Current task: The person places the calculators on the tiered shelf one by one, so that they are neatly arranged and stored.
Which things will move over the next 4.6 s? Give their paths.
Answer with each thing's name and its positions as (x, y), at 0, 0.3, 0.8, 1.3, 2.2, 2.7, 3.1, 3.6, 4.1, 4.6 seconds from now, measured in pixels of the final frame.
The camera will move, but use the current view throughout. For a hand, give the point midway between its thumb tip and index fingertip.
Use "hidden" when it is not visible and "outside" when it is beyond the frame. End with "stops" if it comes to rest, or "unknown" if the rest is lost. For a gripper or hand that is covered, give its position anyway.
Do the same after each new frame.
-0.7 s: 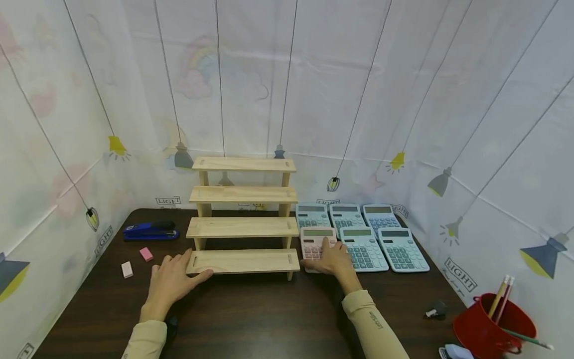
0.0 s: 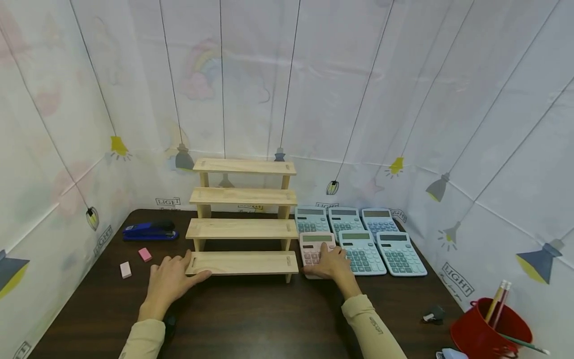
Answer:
pink calculator: (319, 254) (319, 256) (325, 247) (329, 223) (304, 182) (295, 169) (288, 166) (279, 164) (257, 164) (239, 163)
right hand: (323, 253) (324, 254) (328, 248) (333, 224) (308, 185) (299, 175) (292, 171) (283, 170) (263, 169) (245, 168)

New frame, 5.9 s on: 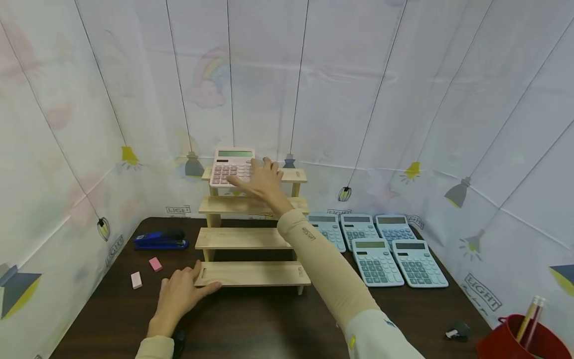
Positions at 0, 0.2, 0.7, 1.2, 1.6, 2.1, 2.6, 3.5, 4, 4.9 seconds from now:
light blue calculator: (377, 262) (377, 262) (377, 262) (377, 262) (377, 262) (379, 264) (374, 263) (373, 265) (370, 262) (358, 226)
right hand: (252, 168) (266, 173) (315, 201) (362, 229) (376, 250) (382, 258) (376, 257) (373, 260) (370, 257) (360, 224)

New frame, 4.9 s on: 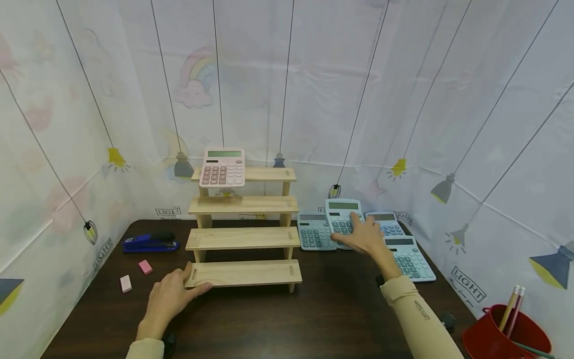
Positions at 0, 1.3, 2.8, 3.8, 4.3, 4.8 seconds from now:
light blue calculator: (346, 222) (310, 179) (283, 172) (268, 168) stops
right hand: (350, 221) (315, 180) (290, 175) (274, 172) (273, 172) (282, 171)

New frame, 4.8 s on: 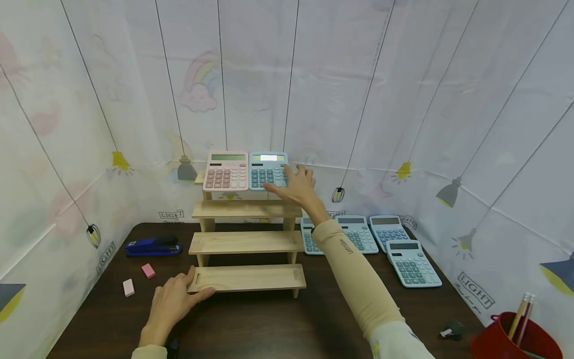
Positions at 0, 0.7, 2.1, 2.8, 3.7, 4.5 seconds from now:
light blue calculator: (413, 263) (413, 263) (412, 263) (410, 263) (397, 270) (366, 271)
right hand: (286, 175) (339, 207) (414, 244) (414, 256) (402, 265) (373, 268)

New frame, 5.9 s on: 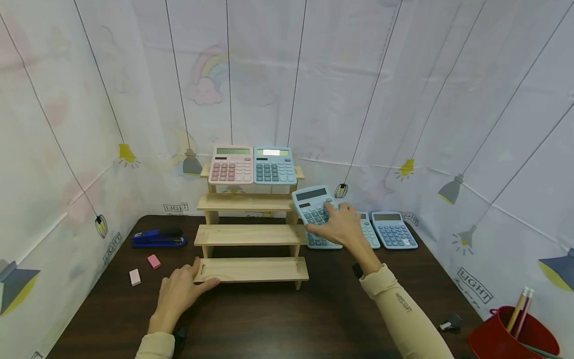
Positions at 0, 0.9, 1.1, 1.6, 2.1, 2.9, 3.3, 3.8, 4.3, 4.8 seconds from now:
light blue calculator: (316, 209) (292, 208) (286, 208) (277, 206) (274, 205) (259, 203) (249, 199) (231, 197) stops
right hand: (325, 212) (303, 211) (297, 210) (287, 207) (285, 206) (268, 210) (256, 207) (239, 204) (239, 203) (262, 211)

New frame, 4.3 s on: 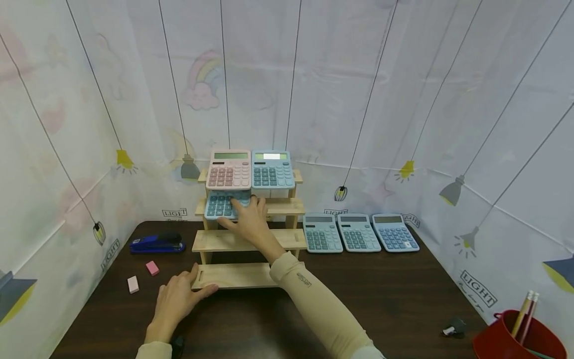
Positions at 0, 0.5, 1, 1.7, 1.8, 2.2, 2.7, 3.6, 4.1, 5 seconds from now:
light blue calculator: (322, 233) (322, 233) (322, 233) (322, 233) (322, 233) (322, 233) (318, 233) (320, 237) (324, 240) (330, 220)
right hand: (237, 207) (260, 216) (309, 216) (338, 223) (337, 224) (331, 226) (325, 231) (327, 237) (330, 238) (337, 221)

